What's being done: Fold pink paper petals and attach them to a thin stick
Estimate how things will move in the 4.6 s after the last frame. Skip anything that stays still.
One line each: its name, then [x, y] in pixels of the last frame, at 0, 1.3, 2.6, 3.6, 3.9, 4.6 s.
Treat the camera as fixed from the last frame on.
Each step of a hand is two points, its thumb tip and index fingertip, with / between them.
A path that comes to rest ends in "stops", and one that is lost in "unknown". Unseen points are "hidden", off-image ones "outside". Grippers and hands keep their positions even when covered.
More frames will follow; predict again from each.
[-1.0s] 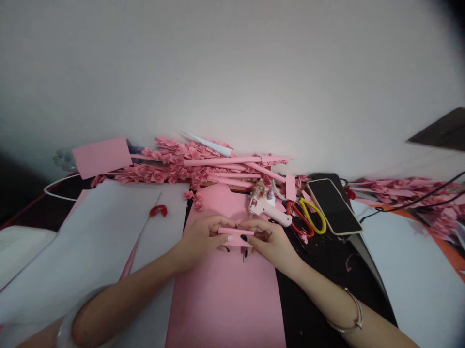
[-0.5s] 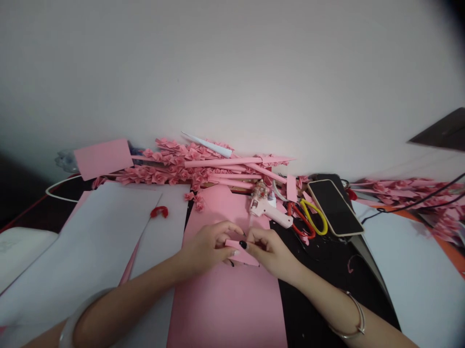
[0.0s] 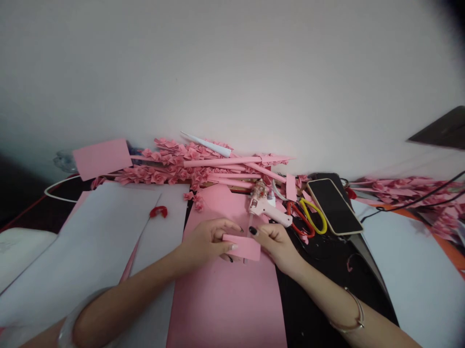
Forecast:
small pink paper square: [242, 247] [241, 245] [240, 231] [242, 228] [241, 225] [237, 221]
left hand: [238, 245]/[241, 233] [242, 260]/[245, 230] [235, 228]/[235, 230] [225, 224]/[229, 222] [223, 221]/[222, 220] [229, 226]/[215, 237]
right hand: [251, 230]/[270, 247] [247, 232]/[260, 246] [251, 229]/[249, 238] [267, 229]/[258, 224] [267, 225]/[260, 221] [248, 235]/[242, 220]

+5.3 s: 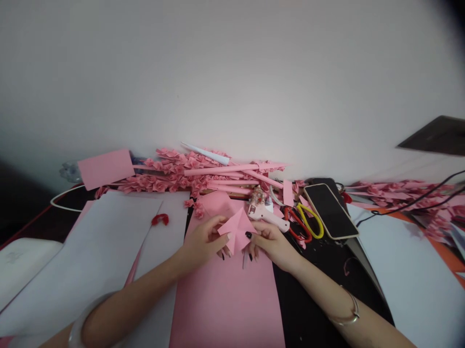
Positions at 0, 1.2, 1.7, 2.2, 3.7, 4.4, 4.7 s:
small pink paper square: [237, 230] [242, 234] [231, 215] [238, 224] [242, 235] [244, 244] [242, 242]
left hand: [235, 235]/[234, 226] [224, 230]/[224, 228] [208, 208]/[208, 209] [220, 219]/[220, 216] [233, 235]/[232, 251] [236, 243]/[227, 265] [235, 245]/[227, 269]
right hand: [247, 234]/[244, 241] [262, 234]/[252, 230] [265, 225]/[257, 224] [243, 236]/[243, 245] [258, 237]/[251, 259] [254, 241]/[258, 265] [250, 241]/[254, 269]

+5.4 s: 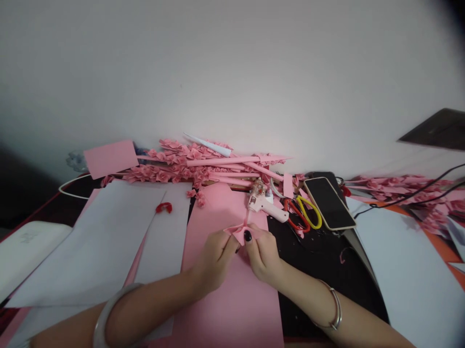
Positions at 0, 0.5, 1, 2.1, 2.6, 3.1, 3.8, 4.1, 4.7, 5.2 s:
small pink paper square: [241, 232] [242, 230] [239, 223] [239, 215] [235, 217] [235, 223] [233, 231] [233, 234] [233, 237] [235, 238]
left hand: [238, 233]/[231, 255] [239, 232]/[243, 246] [236, 224]/[242, 218] [235, 218]/[240, 210] [226, 211]/[233, 200] [233, 222]/[239, 220] [232, 219]/[234, 227] [234, 223]/[229, 236] [233, 225]/[234, 234] [234, 225]/[234, 235]
right hand: [245, 235]/[241, 249] [246, 235]/[242, 247] [243, 233]/[243, 242] [245, 222]/[244, 234] [247, 222]/[248, 220] [244, 227]/[243, 226] [242, 229]/[239, 230] [241, 234]/[237, 237] [242, 235]/[243, 240] [241, 235]/[240, 240]

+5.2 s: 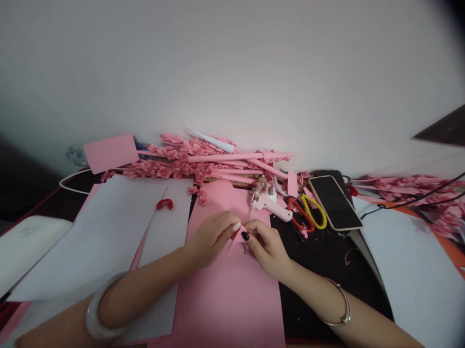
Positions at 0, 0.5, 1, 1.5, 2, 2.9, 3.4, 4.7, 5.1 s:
small pink paper square: [237, 238] [236, 241] [234, 229] [239, 229] [241, 232] [242, 238] [237, 228] [240, 228] [241, 229]
right hand: [244, 235]/[242, 239] [249, 234]/[242, 238] [254, 227]/[244, 225] [251, 229]/[241, 225] [250, 227]/[242, 225] [251, 233]/[243, 235] [248, 232]/[245, 232] [243, 230]/[245, 235] [241, 233]/[244, 238]

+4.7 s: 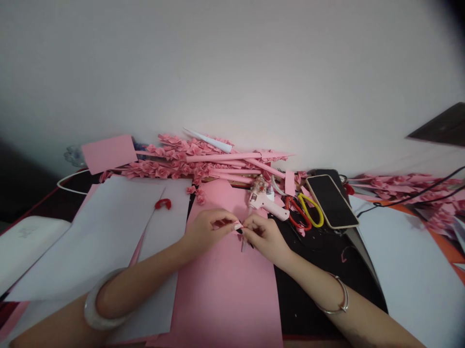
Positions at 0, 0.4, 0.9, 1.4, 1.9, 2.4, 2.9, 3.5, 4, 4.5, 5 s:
small pink paper square: [238, 226] [239, 228] [239, 229] [237, 224] [240, 243] [240, 242] [236, 221] [238, 220] [239, 229] [239, 233] [238, 234]
left hand: [237, 224]/[239, 227] [237, 226]/[238, 230] [238, 227]/[240, 234] [239, 226]/[239, 229] [236, 242]/[233, 245] [237, 243]/[234, 252] [240, 221]/[233, 237] [238, 219]/[236, 231] [241, 229]/[238, 235] [241, 236]/[243, 233] [243, 238]/[246, 219]
right hand: [240, 228]/[243, 234] [239, 232]/[242, 236] [239, 232]/[243, 239] [243, 226]/[245, 235] [240, 233]/[250, 244] [240, 234]/[249, 246] [243, 223]/[251, 238] [250, 223]/[251, 234] [245, 235]/[244, 219] [244, 233]/[246, 234] [241, 226]/[249, 234]

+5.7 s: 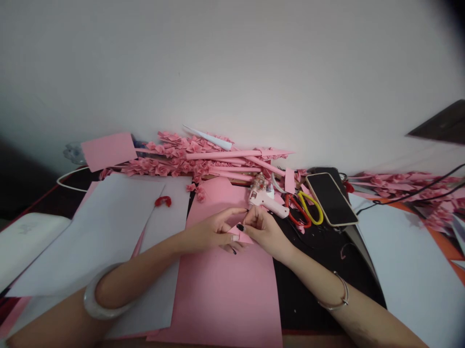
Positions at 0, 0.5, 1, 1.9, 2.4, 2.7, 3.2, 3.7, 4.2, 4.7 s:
small pink paper square: [240, 234] [238, 235] [237, 235] [238, 227] [238, 225] [238, 214] [230, 210] [237, 225] [236, 220] [234, 216]
left hand: [244, 239]/[249, 213] [243, 241]/[247, 212] [245, 242]/[249, 213] [241, 232]/[248, 207] [240, 228]/[243, 205] [235, 217]/[236, 200] [231, 214]/[230, 195] [242, 231]/[243, 204] [239, 225]/[237, 231] [238, 217]/[240, 219]
right hand: [239, 225]/[250, 225] [239, 226]/[246, 223] [240, 225]/[241, 222] [244, 219]/[252, 234] [243, 219]/[254, 232] [246, 216]/[244, 230] [244, 219]/[242, 227] [244, 222]/[244, 221] [250, 218]/[239, 215] [252, 222]/[238, 212]

